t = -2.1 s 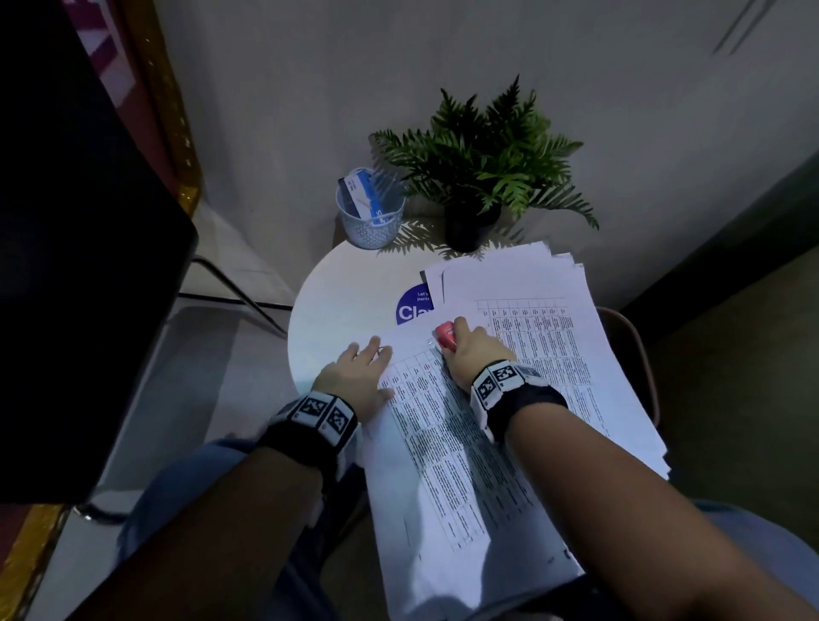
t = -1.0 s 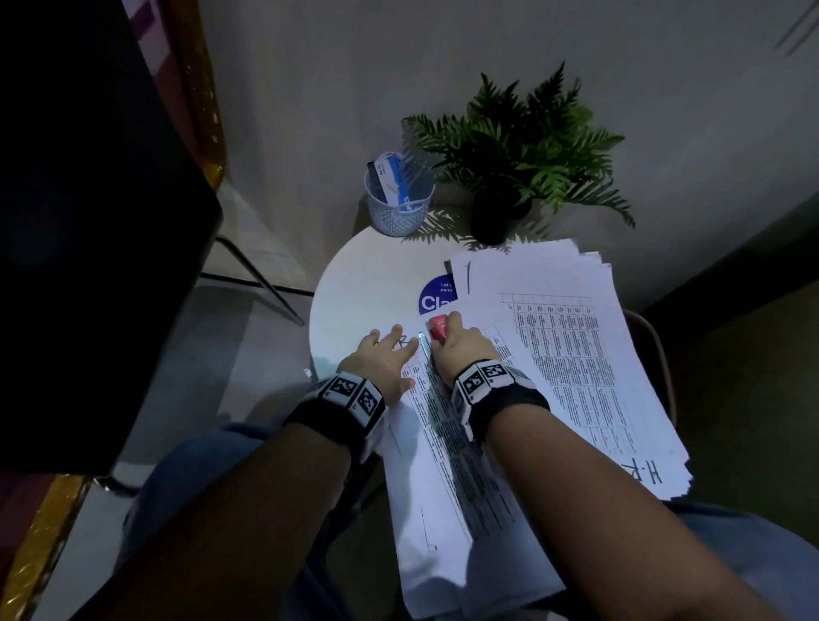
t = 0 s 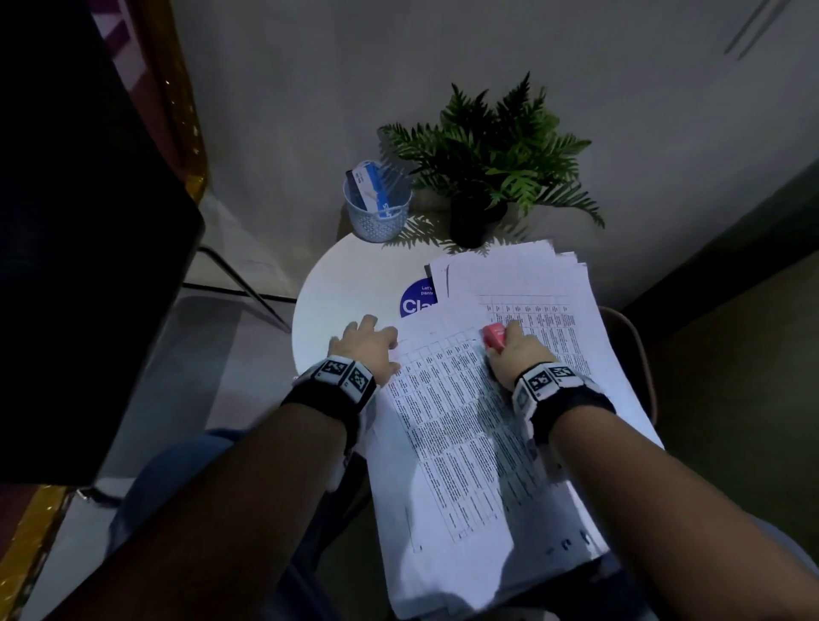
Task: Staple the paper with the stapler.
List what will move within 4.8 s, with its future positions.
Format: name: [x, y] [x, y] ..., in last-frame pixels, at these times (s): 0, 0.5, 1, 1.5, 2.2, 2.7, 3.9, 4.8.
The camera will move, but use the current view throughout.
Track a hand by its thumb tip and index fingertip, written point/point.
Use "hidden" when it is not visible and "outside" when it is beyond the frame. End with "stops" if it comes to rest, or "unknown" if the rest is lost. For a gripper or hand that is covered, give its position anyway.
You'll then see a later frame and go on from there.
set of printed sheets marked H.R.: [458, 442] [453, 433] [472, 431] [474, 452] [490, 446] [490, 429] [483, 374] [491, 428]
left hand: [398, 363]/[392, 341] [381, 353]/[385, 338] [412, 360]/[430, 343] [460, 331]/[453, 334] [471, 321]/[445, 342] [449, 320]/[422, 309] [400, 351]/[414, 345] [443, 348]/[458, 351]
right hand: [491, 348]/[508, 328] [482, 329]/[493, 335] [484, 326]/[482, 330] [495, 337]/[499, 350] [496, 331]/[498, 331] [616, 309]/[605, 323] [529, 257]/[550, 233] [464, 358]/[467, 369]

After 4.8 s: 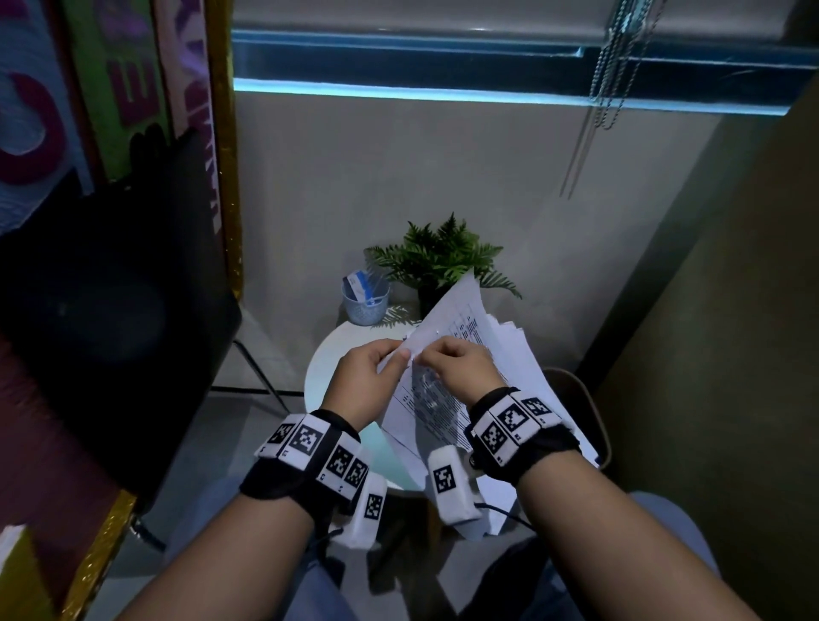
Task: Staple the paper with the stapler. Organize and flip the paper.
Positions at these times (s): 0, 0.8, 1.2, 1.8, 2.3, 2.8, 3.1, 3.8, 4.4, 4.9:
set of printed sheets marked H.R.: [438, 399] [432, 413] [434, 421] [445, 407] [433, 384] [426, 346] [419, 357] [413, 343] [408, 326] [404, 352]
left hand: [403, 350]/[413, 353] [397, 347]/[403, 348] [397, 353]/[403, 355] [382, 333]/[381, 336] [386, 319]/[381, 317] [371, 266]/[341, 227] [367, 325]/[362, 320] [359, 341]/[347, 330] [394, 321]/[393, 324] [325, 335]/[281, 306]
right hand: [418, 359]/[419, 363] [421, 352]/[421, 357] [435, 333]/[432, 336] [587, 331]/[583, 331] [543, 313]/[538, 303] [469, 304]/[467, 293] [470, 303]/[474, 299] [458, 319]/[469, 305] [458, 321]/[461, 307] [490, 334]/[496, 326]

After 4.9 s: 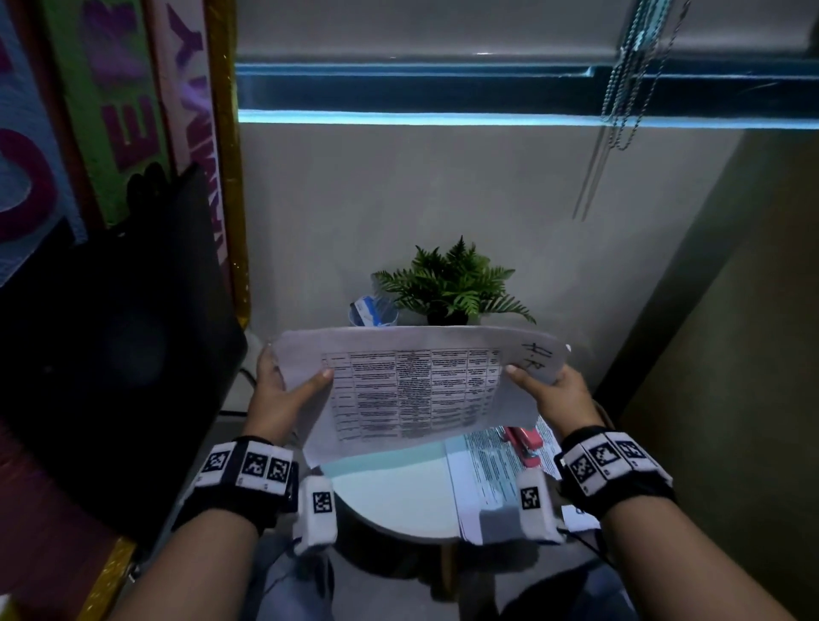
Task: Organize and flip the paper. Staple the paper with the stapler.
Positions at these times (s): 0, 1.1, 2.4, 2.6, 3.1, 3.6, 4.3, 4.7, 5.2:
red stapler: [523, 444] hidden hidden hidden [519, 434] [537, 388] [514, 363] [518, 360] [572, 351]
set of printed sheets marked H.R.: [412, 391] [410, 405] [426, 458] [435, 455] [429, 469] [431, 461] [429, 462] [429, 467] [427, 445]
left hand: [330, 374]/[285, 341] [328, 403]/[312, 390] [428, 378]/[426, 347] [451, 377]/[453, 353] [442, 381]/[449, 370] [442, 379]/[450, 366] [450, 389]/[462, 371] [461, 395]/[472, 372] [401, 374]/[396, 385]
right hand: [504, 371]/[510, 362] [494, 387]/[498, 383] [494, 406]/[485, 407] [492, 404]/[483, 402] [504, 403]/[530, 410] [529, 373]/[548, 374] [531, 324]/[515, 342] [538, 322]/[515, 344] [592, 315]/[574, 327]

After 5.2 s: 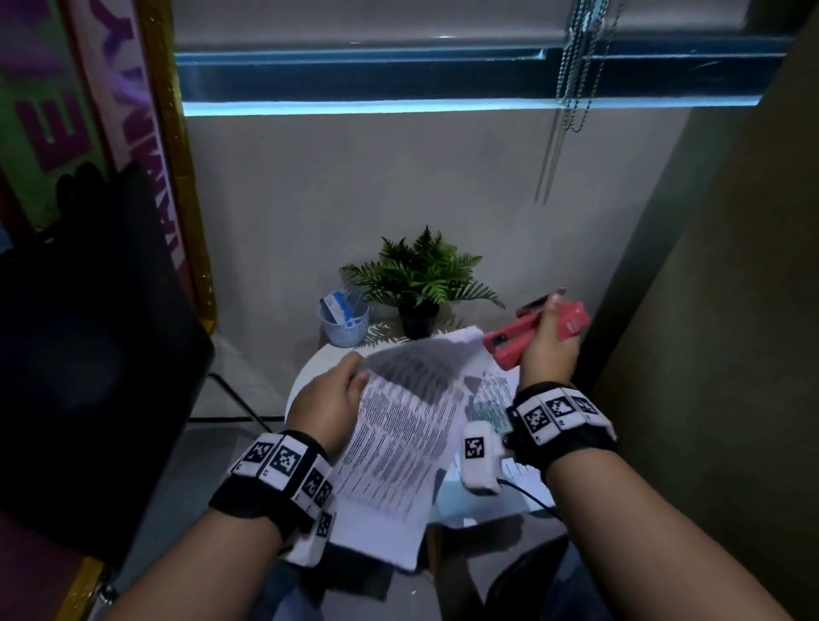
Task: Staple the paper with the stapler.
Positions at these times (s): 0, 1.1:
red stapler: [534, 333] [510, 399]
set of printed sheets marked H.R.: [399, 435] [469, 421]
left hand: [367, 368]/[362, 379] [338, 473]/[342, 437]
right hand: [550, 296]/[534, 309] [493, 369]/[514, 388]

